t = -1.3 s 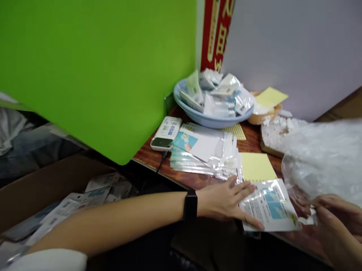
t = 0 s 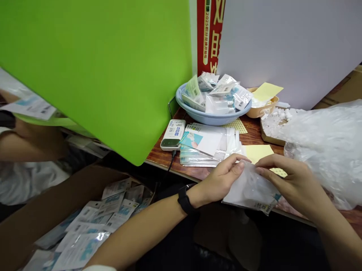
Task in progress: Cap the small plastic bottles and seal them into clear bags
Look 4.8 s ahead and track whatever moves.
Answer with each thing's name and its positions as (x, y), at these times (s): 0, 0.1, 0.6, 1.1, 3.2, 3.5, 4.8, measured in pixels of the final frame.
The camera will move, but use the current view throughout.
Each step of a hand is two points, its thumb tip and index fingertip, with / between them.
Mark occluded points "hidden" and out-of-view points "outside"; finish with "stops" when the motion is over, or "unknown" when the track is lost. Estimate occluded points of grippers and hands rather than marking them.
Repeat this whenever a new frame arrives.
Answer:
clear bag with printed card and bottles: (252, 188) (257, 191) (272, 187) (264, 181) hidden (228, 103) (218, 102)
left hand: (251, 161)/(251, 166) (256, 163)/(256, 167) (267, 159)/(271, 167) (259, 153)/(267, 164) unknown
right hand: (258, 167)/(257, 172) (261, 168)/(261, 174) (271, 167)/(272, 174) (272, 161)/(272, 166) (267, 150)/(266, 141) (263, 149)/(262, 141) unknown

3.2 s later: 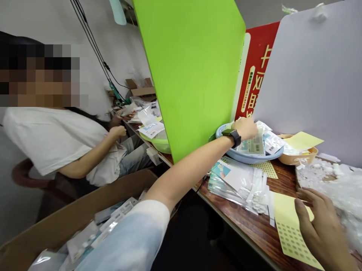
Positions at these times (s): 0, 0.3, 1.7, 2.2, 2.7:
clear bag with printed card and bottles: hidden (259, 145) (249, 141) stops

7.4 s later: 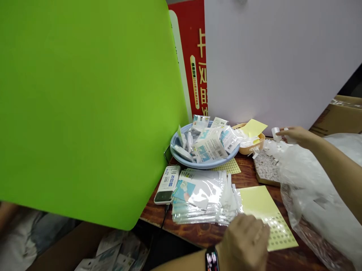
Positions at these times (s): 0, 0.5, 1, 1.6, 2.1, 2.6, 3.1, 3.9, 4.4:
small translucent plastic bottle: (278, 134) (277, 241) (222, 252) (251, 219) (243, 199) (237, 199) (234, 195) (229, 193) (235, 206)
small translucent plastic bottle: hidden hidden hidden (242, 213) (234, 198) (228, 198) (226, 195) (219, 187) (228, 201)
left hand: (259, 232)/(264, 220) (253, 201)/(253, 189) (239, 189)/(247, 188) (270, 241)/(261, 220) (246, 222)/(244, 206) (239, 218)/(239, 203) (237, 213)/(237, 199) (228, 202)/(228, 190) (233, 215)/(236, 204)
right hand: (274, 135)/(274, 133) (256, 229)/(257, 220) (223, 255)/(224, 238) (271, 184)/(261, 180) (257, 170)/(261, 170) (260, 168)/(263, 168) (262, 170)/(266, 171) (258, 180)/(258, 182) (250, 207)/(249, 209)

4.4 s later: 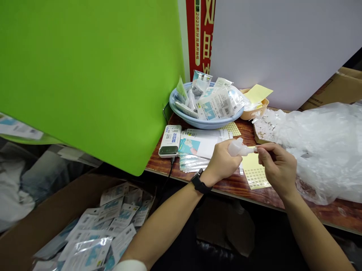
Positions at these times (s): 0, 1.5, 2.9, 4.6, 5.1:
small translucent plastic bottle: (242, 151) (246, 160) (241, 150) (243, 153) (246, 155)
small translucent plastic bottle: (235, 148) (245, 156) (240, 147) (245, 149) (247, 151)
left hand: (239, 158)/(243, 150) (244, 161)/(246, 157) (235, 155)/(240, 146) (237, 159)/(242, 151) (239, 162)/(244, 154)
right hand: (256, 149)/(254, 152) (264, 158)/(264, 159) (259, 121)/(258, 122) (268, 97)/(265, 99) (256, 100)/(252, 100)

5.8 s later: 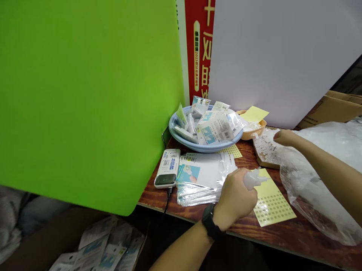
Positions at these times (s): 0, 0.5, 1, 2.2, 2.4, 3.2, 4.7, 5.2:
small translucent plastic bottle: (252, 181) (266, 174) (270, 177) (277, 182) (271, 175) (255, 191) (258, 201) (261, 203)
small translucent plastic bottle: (249, 177) (254, 172) (258, 174) (266, 177) (259, 171) (247, 185) (248, 191) (255, 196)
small white bottle cap: hidden hidden hidden hidden hidden (269, 194) (273, 205) (273, 206)
left hand: (253, 192)/(255, 182) (276, 189)/(271, 183) (277, 190)/(272, 183) (284, 195)/(276, 188) (275, 187)/(271, 180) (254, 197)/(252, 195) (258, 210)/(257, 205) (261, 207)/(260, 207)
right hand: (271, 139)/(275, 140) (274, 147)/(275, 146) (275, 147)/(274, 146) (274, 147)/(271, 145) (270, 138)/(272, 141) (268, 196)/(267, 190) (271, 207)/(270, 203) (276, 208)/(270, 205)

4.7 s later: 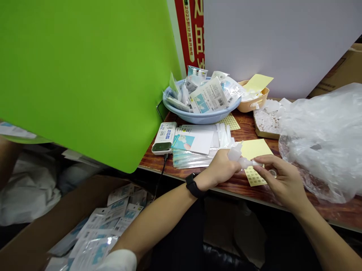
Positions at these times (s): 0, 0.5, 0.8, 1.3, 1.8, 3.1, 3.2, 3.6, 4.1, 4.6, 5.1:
small translucent plastic bottle: (243, 162) (246, 164) (246, 164) (250, 166) (247, 166) (251, 174) (252, 177) hidden hidden hidden hidden
small translucent plastic bottle: (234, 154) (241, 159) (242, 160) (247, 162) (241, 158) (246, 171) (244, 167) (244, 166) (246, 171) (248, 173) (252, 179)
small white bottle cap: (257, 164) (258, 166) (259, 166) (261, 168) (260, 169) (264, 177) (265, 180) hidden hidden hidden hidden
small white bottle cap: (273, 173) (275, 173) (274, 174) (274, 176) (273, 177) hidden hidden (283, 174) (268, 176) (258, 176) (265, 182)
left hand: (242, 169)/(241, 165) (246, 168)/(245, 168) (245, 168)/(242, 168) (244, 170)/(247, 168) (247, 171)/(244, 171) (252, 178)/(251, 174) (252, 183)/(247, 183) (238, 169)/(243, 163) (237, 169)/(240, 163) (245, 174)/(243, 165) (244, 172)/(245, 167)
right hand: (255, 166)/(254, 163) (259, 165)/(255, 166) (261, 164)/(260, 173) (266, 158)/(263, 181) (260, 172)/(257, 171) (261, 178)/(259, 176) (259, 183)/(257, 177) (279, 168)/(274, 163) (265, 180)/(262, 172) (260, 181)/(259, 178) (270, 177)/(263, 194)

